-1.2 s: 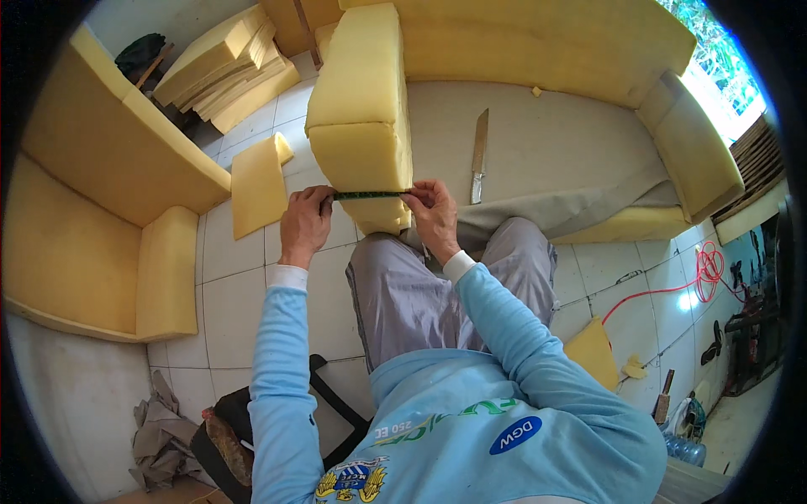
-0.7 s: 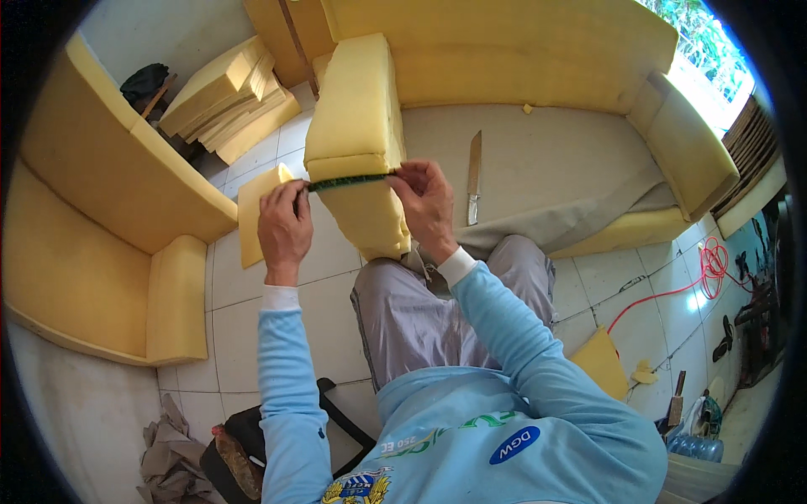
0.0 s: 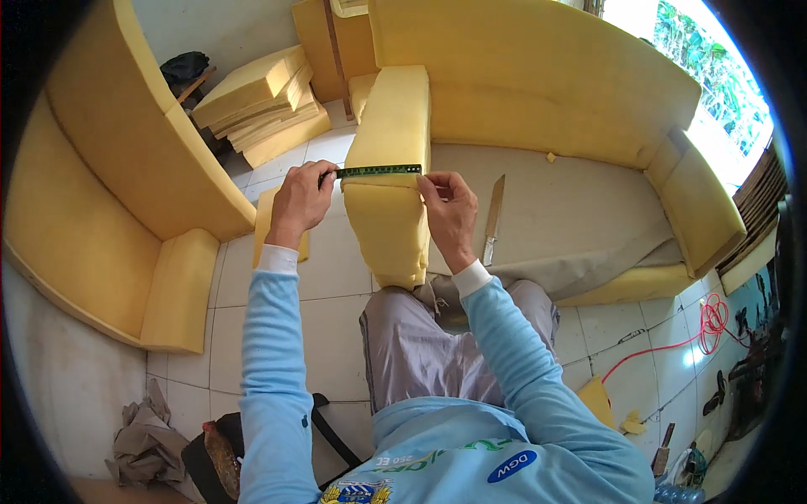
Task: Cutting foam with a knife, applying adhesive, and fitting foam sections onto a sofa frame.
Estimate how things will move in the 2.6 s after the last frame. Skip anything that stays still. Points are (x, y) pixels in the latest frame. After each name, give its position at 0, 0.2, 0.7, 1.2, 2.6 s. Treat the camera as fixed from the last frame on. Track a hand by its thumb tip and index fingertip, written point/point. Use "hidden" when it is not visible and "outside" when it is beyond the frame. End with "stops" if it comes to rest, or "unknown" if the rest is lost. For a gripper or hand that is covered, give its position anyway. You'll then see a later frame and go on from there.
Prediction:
green and black tape measure: (375, 170) (377, 169) (388, 235) (396, 277) (394, 275)
left hand: (331, 172)/(331, 168) (333, 171)/(335, 168) (344, 236)/(345, 231) (365, 280)/(367, 276) (365, 277)/(366, 271)
right hand: (423, 179)/(426, 180) (430, 188)/(432, 185) (431, 236)/(434, 227) (426, 279)/(432, 266) (427, 276)/(435, 259)

